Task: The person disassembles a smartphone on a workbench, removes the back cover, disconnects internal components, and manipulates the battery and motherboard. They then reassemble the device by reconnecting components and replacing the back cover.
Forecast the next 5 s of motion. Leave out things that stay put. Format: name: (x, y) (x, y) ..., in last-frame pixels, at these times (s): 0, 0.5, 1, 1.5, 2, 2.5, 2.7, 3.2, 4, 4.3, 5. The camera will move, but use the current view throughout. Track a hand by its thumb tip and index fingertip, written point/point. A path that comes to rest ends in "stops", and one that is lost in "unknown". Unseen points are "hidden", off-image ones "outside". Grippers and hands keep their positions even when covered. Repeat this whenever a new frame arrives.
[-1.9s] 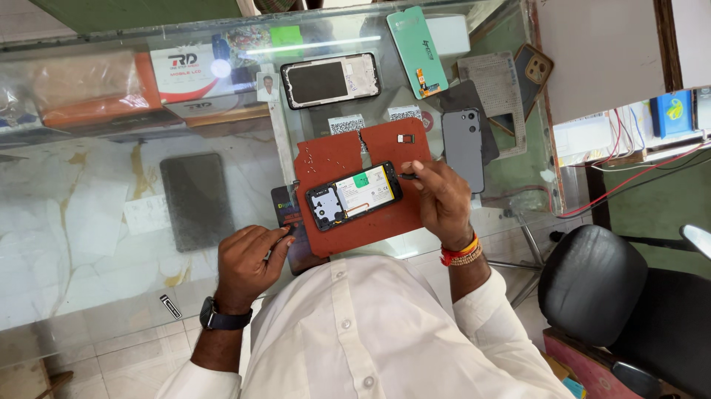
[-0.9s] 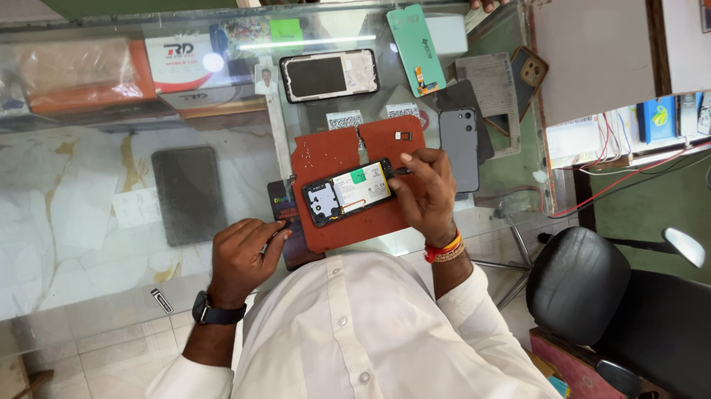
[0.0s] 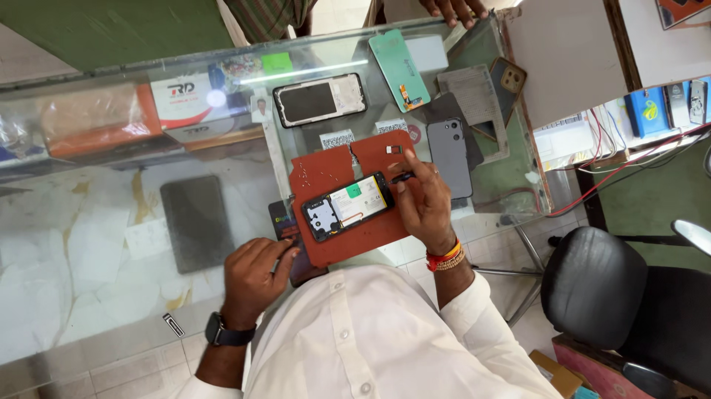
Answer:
small black precision screwdriver: (402, 177) (402, 177) (413, 176) (416, 174) (406, 175) (391, 175) (397, 176) (392, 177) (397, 171) (397, 174) (394, 177)
left hand: (294, 248)/(288, 243) (350, 247)/(345, 236) (374, 209)/(367, 199) (356, 184)/(346, 185) (356, 193)/(349, 182) (370, 227)/(365, 197) (371, 229)/(364, 198) (373, 226)/(372, 201) (375, 221)/(373, 195) stops
right hand: (403, 183)/(407, 152) (394, 181)/(405, 151) (407, 180)/(429, 151) (411, 177)/(439, 150) (399, 176)/(418, 154) (391, 179)/(392, 164) (390, 179)/(404, 160) (390, 179)/(396, 165) (404, 170)/(399, 156) (390, 175)/(401, 161) (386, 174)/(396, 161)

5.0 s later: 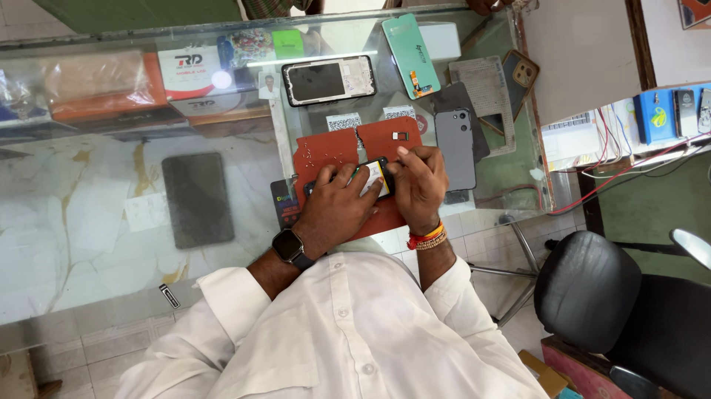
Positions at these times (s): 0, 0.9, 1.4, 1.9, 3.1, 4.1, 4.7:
left hand: (376, 209)/(378, 180) (385, 174)/(388, 153) (402, 167)/(412, 156) (397, 163)/(402, 150) (269, 234)/(254, 220) (271, 234)/(256, 222) (274, 233)/(261, 221)
right hand: (391, 160)/(402, 147) (408, 162)/(406, 142) (389, 175)/(412, 147) (396, 158)/(401, 143) (396, 160)/(406, 146) (402, 161)/(404, 145) (406, 158)/(412, 135)

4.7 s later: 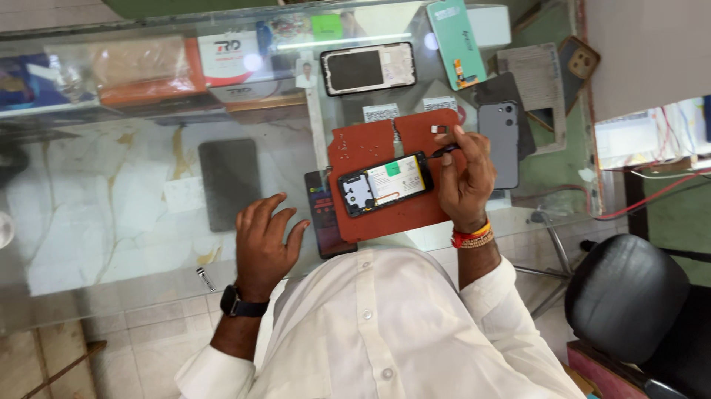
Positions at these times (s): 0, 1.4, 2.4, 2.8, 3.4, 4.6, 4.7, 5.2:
small black precision screwdriver: (444, 151) (459, 155) (440, 159) (439, 156) (435, 157) (440, 154) (438, 155) (434, 159)
left hand: (305, 223)/(292, 211) (405, 166)/(398, 164) (357, 225)/(345, 180) (358, 223)/(346, 177) stops
right hand: (445, 154)/(454, 130) (449, 160)/(489, 135) (442, 155)/(453, 136) (432, 157)/(444, 136) (431, 160)/(442, 141) (445, 157)/(445, 137) (440, 159)/(444, 139) (428, 158)/(438, 141)

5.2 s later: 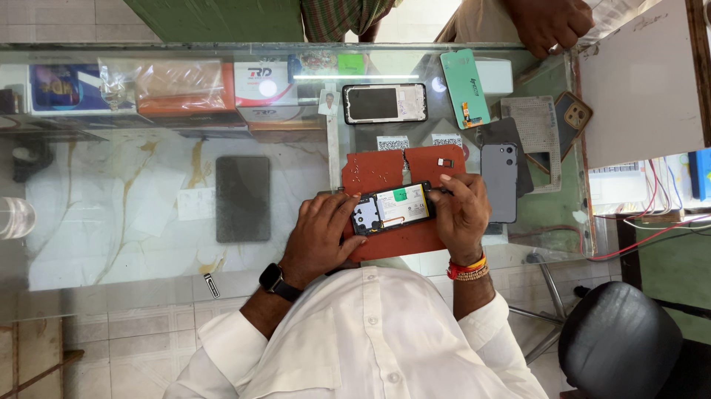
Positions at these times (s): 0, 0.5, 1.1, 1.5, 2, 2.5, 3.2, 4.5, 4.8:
left hand: (363, 242)/(356, 196) (364, 242)/(355, 196) (376, 282)/(376, 233) (376, 277)/(376, 222) (376, 297)/(392, 255) (360, 247)/(351, 206) (360, 236)/(352, 197) stops
right hand: (433, 188)/(444, 173) (443, 187)/(448, 166) (445, 189)/(452, 170) (449, 188)/(455, 165) (442, 190)/(451, 174) (441, 191)/(455, 167) (443, 189)/(457, 169) (443, 188)/(451, 162) (445, 187)/(456, 163)

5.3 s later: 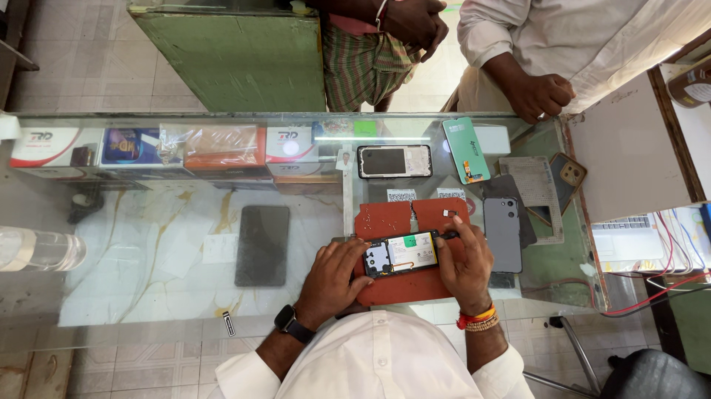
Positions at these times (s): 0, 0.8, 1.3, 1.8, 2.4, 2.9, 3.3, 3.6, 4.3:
left hand: (370, 283)/(365, 244) (369, 286)/(364, 246) (381, 266)/(377, 253) (397, 234)/(393, 235) (386, 241)/(383, 231) (375, 292)/(369, 242) (375, 289)/(371, 241) stops
right hand: (442, 239)/(457, 216) (447, 237)/(462, 216) (455, 235)/(479, 213) (441, 235)/(467, 213) (451, 233)/(472, 214) (449, 228)/(465, 213) (450, 231)/(454, 214) stops

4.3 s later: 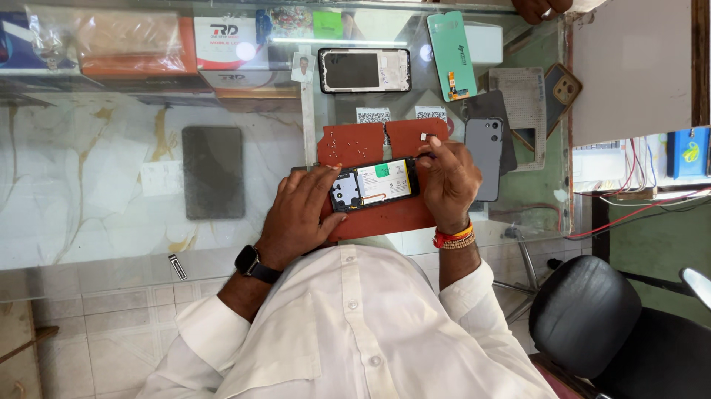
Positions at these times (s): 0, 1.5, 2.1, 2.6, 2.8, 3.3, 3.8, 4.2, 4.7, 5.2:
small black precision screwdriver: (425, 155) (426, 153) (426, 153) (430, 155) (421, 157) (425, 152) (424, 155) (428, 152) (427, 152) (450, 155)
left hand: (344, 218)/(336, 167) (346, 217)/(338, 164) (342, 217)/(336, 165) (341, 219)/(335, 166) (341, 219)/(335, 168) (340, 218)/(334, 167) (343, 217)/(338, 171) (381, 185)/(375, 175) (399, 159)/(398, 158) (412, 165)/(408, 161)
right hand: (427, 152)/(433, 136) (426, 154)/(428, 134) (429, 154)/(431, 135) (429, 156)/(437, 134) (425, 155)/(427, 139) (425, 156)/(432, 130) (422, 155)/(430, 133) (427, 154)/(438, 129) (422, 156)/(440, 128) (442, 158)/(482, 134)

